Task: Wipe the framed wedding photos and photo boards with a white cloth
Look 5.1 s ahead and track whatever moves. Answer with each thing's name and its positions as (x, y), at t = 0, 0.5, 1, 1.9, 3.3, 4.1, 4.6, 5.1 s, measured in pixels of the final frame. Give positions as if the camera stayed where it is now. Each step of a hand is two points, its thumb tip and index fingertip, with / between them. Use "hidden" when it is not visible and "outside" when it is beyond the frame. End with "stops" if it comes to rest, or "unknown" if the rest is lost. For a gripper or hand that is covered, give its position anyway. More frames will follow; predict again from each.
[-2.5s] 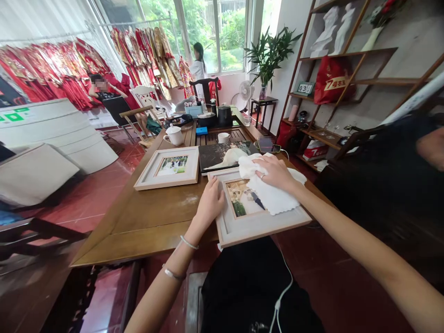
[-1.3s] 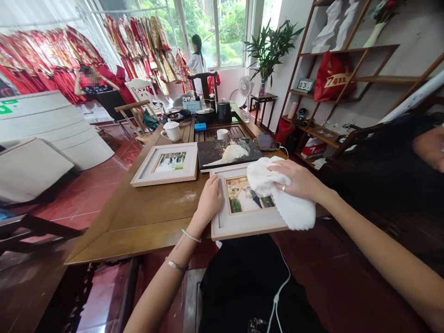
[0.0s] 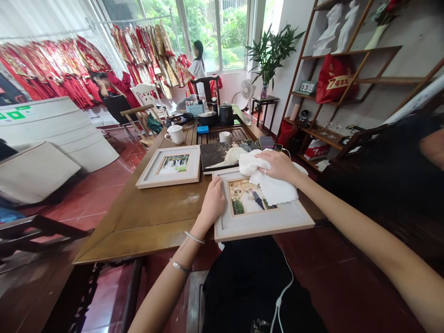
white cloth: (269, 180) (272, 202) (276, 215) (262, 208) (260, 214) (252, 196) (258, 204) (260, 203)
left hand: (219, 191)/(225, 180) (219, 191)/(225, 180) (219, 192)/(225, 180) (222, 191)/(227, 182) (221, 192)/(225, 181) (220, 184)/(226, 178) (222, 176)/(223, 177) (225, 184)/(227, 181)
right hand: (259, 168)/(255, 159) (262, 194)/(252, 185) (270, 212)/(258, 203) (249, 200)/(239, 191) (256, 216)/(242, 209) (236, 184)/(218, 173) (237, 202)/(223, 197) (260, 226)/(238, 236)

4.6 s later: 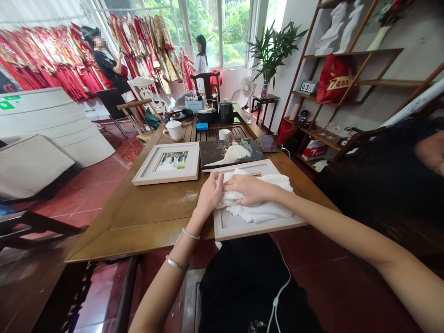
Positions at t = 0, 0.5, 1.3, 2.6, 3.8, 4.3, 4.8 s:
white cloth: (257, 203) (259, 203) (272, 183) (277, 190) (275, 189) (271, 201) (284, 219)
left hand: (221, 174)/(222, 176) (224, 183)/(225, 180) (223, 187)/(224, 180) (218, 189)/(225, 180) stops
right hand: (236, 201)/(222, 196) (260, 226)/(237, 236) (258, 170)/(254, 154) (274, 180)/(260, 170) (269, 179)/(255, 168) (265, 193)/(251, 183) (274, 206)/(255, 195)

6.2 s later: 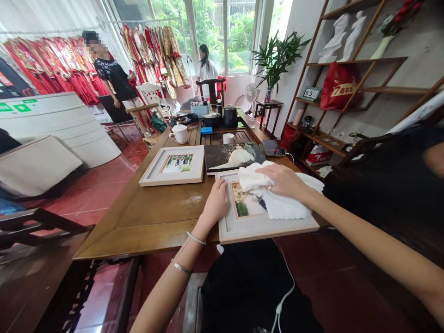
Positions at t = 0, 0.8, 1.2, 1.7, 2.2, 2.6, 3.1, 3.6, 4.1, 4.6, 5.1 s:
white cloth: (276, 196) (290, 232) (264, 195) (255, 200) (246, 212) (274, 242) (256, 196) (260, 220) (278, 240) (308, 197) (313, 202)
left hand: (223, 193)/(229, 184) (222, 192)/(226, 179) (221, 192)/(227, 178) (218, 185)/(224, 182) (225, 181)/(226, 184) (224, 191)/(228, 182) (224, 191)/(229, 179) (224, 193)/(222, 174) (223, 189)/(223, 176) (221, 189)/(218, 180) (220, 193)/(215, 189)
right hand: (266, 184)/(256, 173) (272, 220)/(258, 213) (250, 180)/(240, 168) (238, 188)/(226, 185) (242, 223)/(219, 218) (268, 235)/(244, 227) (245, 183)/(236, 172) (246, 210)/(234, 202) (277, 239)/(254, 230) (304, 181)/(298, 171) (293, 184)/(292, 171)

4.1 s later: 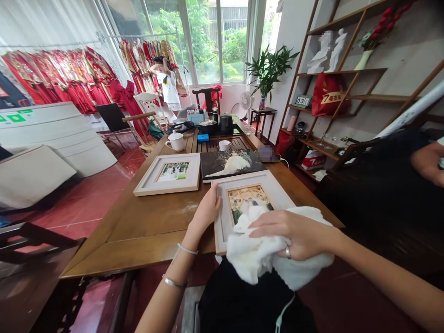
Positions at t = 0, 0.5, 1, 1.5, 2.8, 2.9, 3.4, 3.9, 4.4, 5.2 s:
white cloth: (274, 250) (304, 203) (309, 208) (315, 207) stops
framed wedding photo with golden backdrop: (251, 205) (252, 206) (247, 207) (230, 212) (212, 242) (198, 242) (157, 199) (171, 182) (169, 180) (164, 176)
framed wedding photo with green garden: (172, 172) (172, 172) (172, 172) (172, 172) (149, 162) (147, 161) (120, 129) (143, 141) (180, 174) (240, 215)
left hand: (219, 197)/(219, 184) (217, 197)/(214, 188) (216, 201)/(212, 198) (197, 204)/(194, 198) unknown
right hand: (274, 248)/(251, 239) (299, 187)/(293, 177) (288, 190)/(287, 177) (273, 230)/(268, 224) (259, 250)/(252, 246) (243, 248)/(239, 246) (183, 201)/(182, 202) (182, 176)/(183, 179) (232, 185)/(225, 182) (284, 225)/(276, 211)

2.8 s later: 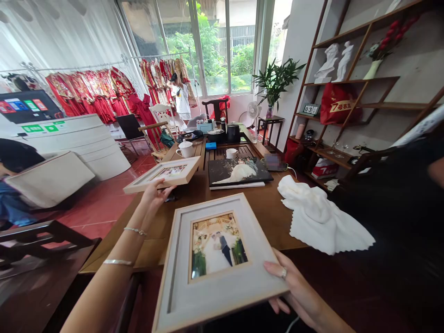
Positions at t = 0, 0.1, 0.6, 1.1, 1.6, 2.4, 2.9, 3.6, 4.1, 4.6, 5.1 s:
white cloth: (321, 217) (321, 217) (321, 217) (321, 217) (321, 217) (321, 217) (321, 217) (321, 217) (318, 215) (295, 183) (258, 207)
framed wedding photo with golden backdrop: (217, 246) (204, 245) (167, 203) (181, 187) (179, 185) (175, 182) stops
framed wedding photo with green garden: (162, 169) (161, 168) (142, 141) (159, 151) (190, 180) (246, 222) (246, 213) stops
right hand: (263, 258)/(257, 254) (247, 255)/(244, 253) (191, 206)/(190, 207) (191, 182)/(192, 184) (238, 192)/(231, 189) (290, 235)/(282, 220) (283, 219)/(277, 208) (283, 223)/(278, 214) (306, 203)/(305, 190) (294, 177)/(292, 168) (256, 207)/(249, 198)

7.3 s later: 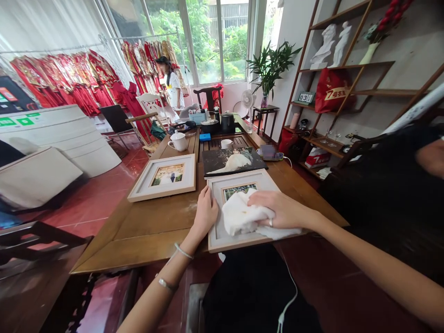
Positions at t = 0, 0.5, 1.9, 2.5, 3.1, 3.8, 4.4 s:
white cloth: (251, 215) (272, 202) (270, 200) (254, 202) (270, 227) (251, 187) (256, 238)
right hand: (258, 221)/(248, 210) (275, 198)/(263, 188) (270, 196)/(259, 186) (246, 200)/(241, 192) (279, 228)/(259, 221) (235, 185)/(233, 167) (264, 254)/(244, 233)

